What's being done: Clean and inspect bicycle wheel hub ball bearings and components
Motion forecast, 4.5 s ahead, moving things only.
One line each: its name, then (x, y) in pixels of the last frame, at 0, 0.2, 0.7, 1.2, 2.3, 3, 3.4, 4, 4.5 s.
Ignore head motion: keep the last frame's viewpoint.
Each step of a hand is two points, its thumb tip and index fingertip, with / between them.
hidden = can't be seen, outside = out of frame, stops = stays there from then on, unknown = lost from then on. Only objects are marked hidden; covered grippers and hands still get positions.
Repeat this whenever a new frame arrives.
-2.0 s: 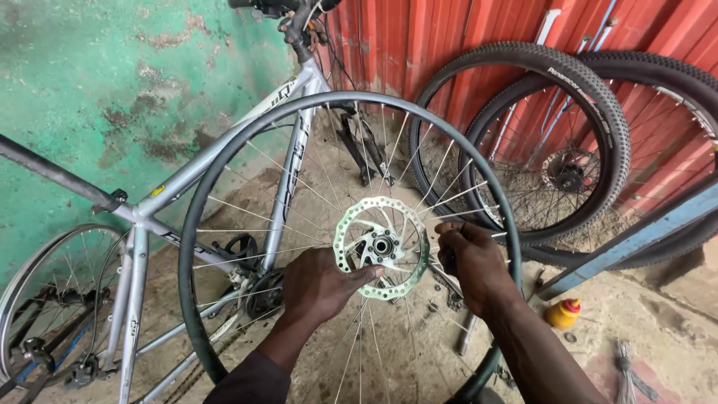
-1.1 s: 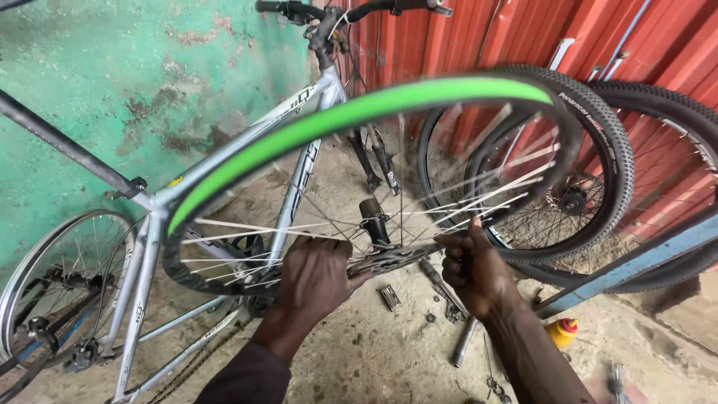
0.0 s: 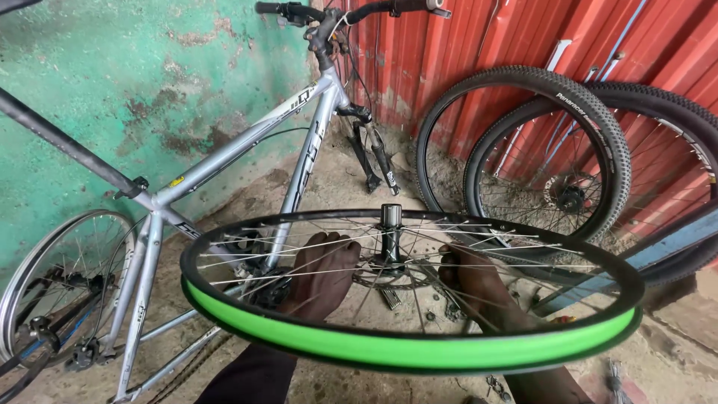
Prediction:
black bicycle wheel with green rim tape and disc rotor: (398, 275) (392, 284) (350, 228) (330, 226) (336, 226) (359, 248) (352, 259) (311, 276) (270, 277)
left hand: (351, 253)/(347, 258) (345, 256)/(346, 260) (340, 281)/(317, 275) (326, 288)/(304, 280) (339, 272)/(308, 282) (347, 253)/(312, 285) (340, 249)/(309, 283) (323, 318)/(305, 297) (278, 290)/(268, 284)
right hand: (453, 246)/(441, 248) (451, 243)/(442, 252) (445, 241)/(425, 249) (487, 218)/(480, 216) (393, 265)/(403, 270) (403, 274)/(399, 283) (399, 282)/(397, 285) (383, 300)/(389, 309) (375, 313)/(380, 322)

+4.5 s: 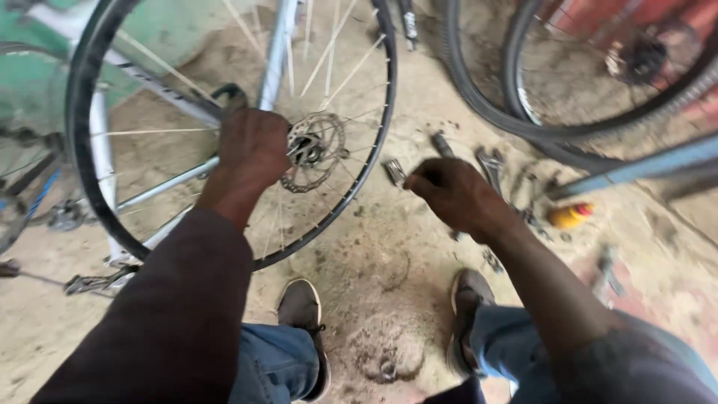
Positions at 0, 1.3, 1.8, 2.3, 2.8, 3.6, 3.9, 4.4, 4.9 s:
black bicycle wheel with green rim tape and disc rotor: (275, 132) (214, 137) (209, 131) (178, 139) stops
bunch of small steel ball bearings: hidden hidden hidden (415, 221) hidden hidden hidden (380, 230) hidden
left hand: (287, 150)/(274, 142) (201, 166)/(191, 158) (232, 140)/(172, 115) (287, 223)/(288, 219) (296, 228)/(301, 223) (336, 241)/(339, 239) (353, 233)/(354, 245) (366, 215)/(365, 239) (343, 224)/(340, 208)
right hand: (406, 181)/(409, 191) (389, 206)/(399, 224) (375, 231)/(378, 237) (390, 236)/(401, 253) (386, 200)/(380, 223) (370, 234)/(367, 248) (371, 239)/(368, 251) (366, 230)/(367, 232) (392, 234)/(390, 226)

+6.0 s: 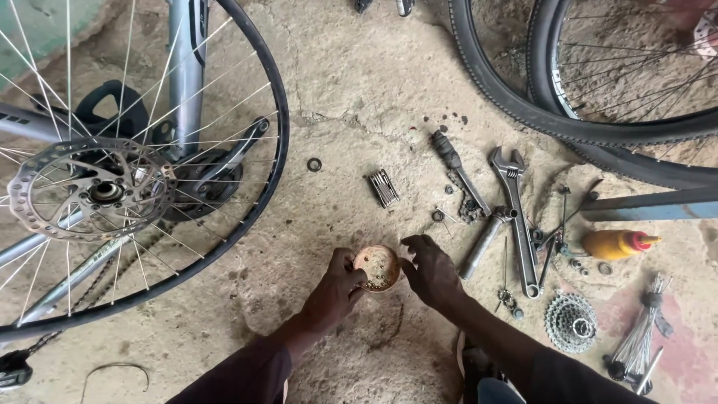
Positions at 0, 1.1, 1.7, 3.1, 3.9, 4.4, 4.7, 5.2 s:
small round orange tin lid: (377, 268) (424, 313) stops
small metal hub ring: (314, 165) hidden (354, 198) outside hidden hidden outside outside
grease-stained white rag: hidden hidden outside outside (400, 334) (405, 109) (410, 84) (417, 55)
left hand: (365, 291)/(360, 289) (298, 182)/(314, 168) (354, 208)/(357, 192) (568, 105)/(604, 93) (363, 176)/(380, 123) (398, 101)/(442, 55) outside outside
right hand: (402, 259)/(406, 243) (445, 254)/(444, 262) (444, 250)/(445, 256) outside (397, 143)/(405, 167) (403, 127)/(370, 179) unknown

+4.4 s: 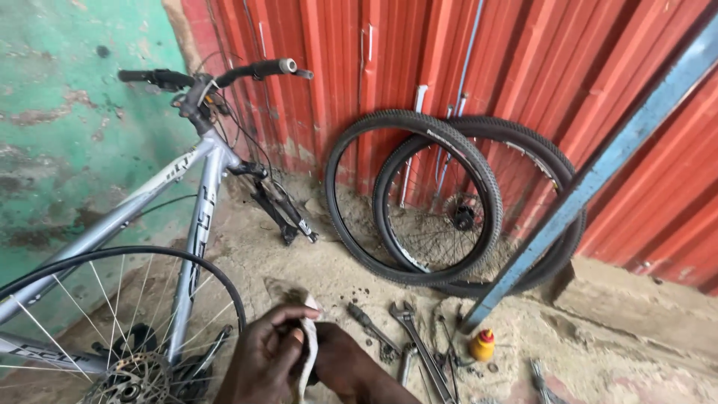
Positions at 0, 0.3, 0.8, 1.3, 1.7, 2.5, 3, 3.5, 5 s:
small metal hub ring: hidden (273, 302) (289, 301) (306, 301) (303, 316) hidden hidden (292, 303) (300, 309)
grease-stained white rag: (305, 337) (308, 325) (311, 309) (329, 340) (332, 325) (322, 337) (311, 366) (310, 367) (319, 372)
left hand: (300, 336)/(312, 317) (268, 306)/(277, 276) (278, 310)/(275, 292) (298, 310)/(301, 286) (298, 326)/(296, 314) (296, 325)/(298, 316) (299, 326)/(295, 316) (287, 316)/(280, 294) (296, 317)/(293, 307)

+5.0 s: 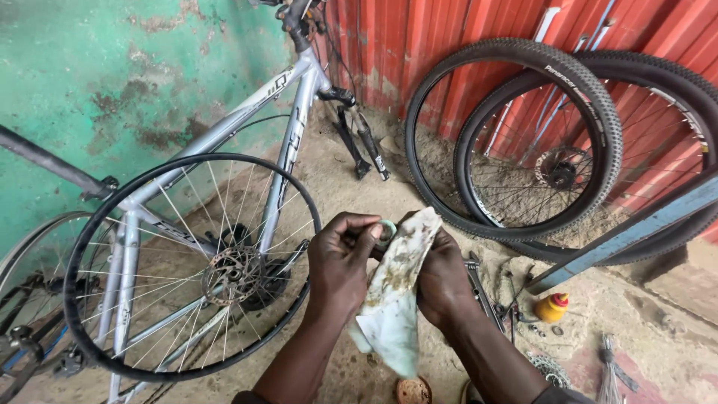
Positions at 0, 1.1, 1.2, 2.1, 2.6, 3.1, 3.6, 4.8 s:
small metal hub ring: (386, 230) (391, 229) (394, 227) (408, 211) (401, 222) hidden hidden (392, 223)
grease-stained white rag: (395, 292) (408, 252) (403, 281) (409, 272) (401, 276) (397, 279) (397, 281) (402, 274)
left hand: (381, 237)/(379, 227) (395, 243)/(391, 233) (394, 244)/(389, 230) (407, 253)/(399, 249) (382, 228)/(391, 218) (392, 236)/(392, 209) (389, 240)/(393, 213) (386, 232)/(388, 224)
right hand: (396, 249)/(392, 243) (402, 236)/(392, 238) (410, 230)/(391, 240) (422, 217)/(419, 225) (415, 219)/(404, 223) (399, 234)/(395, 228) (411, 225)/(401, 223) (396, 234)/(402, 231)

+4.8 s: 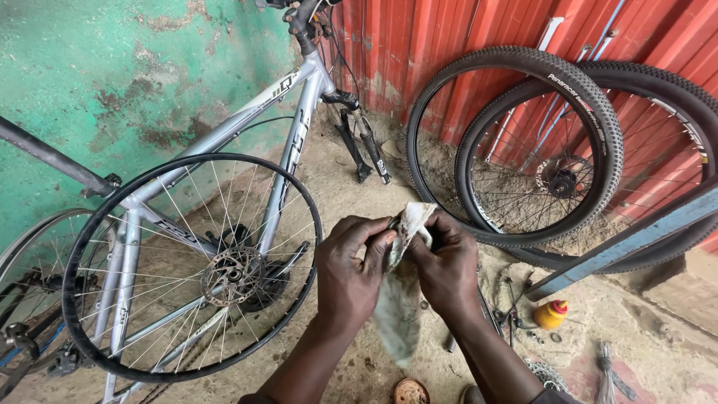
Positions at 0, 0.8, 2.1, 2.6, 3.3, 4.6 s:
small metal hub ring: (395, 223) (370, 233) (369, 230) (380, 236) (387, 232) hidden
grease-stained white rag: (404, 275) (408, 285) (404, 306) (398, 308) (394, 285) (396, 297)
left hand: (389, 233)/(391, 224) (361, 234)/(367, 226) (360, 229)/(362, 222) (374, 239)/(374, 230) (380, 244)/(380, 232) (376, 256)/(386, 245)
right hand: (399, 235)/(405, 231) (421, 220)/(411, 221) (397, 237)/(394, 236) (396, 235)/(395, 232) (390, 238)/(393, 236) (391, 248)/(386, 247)

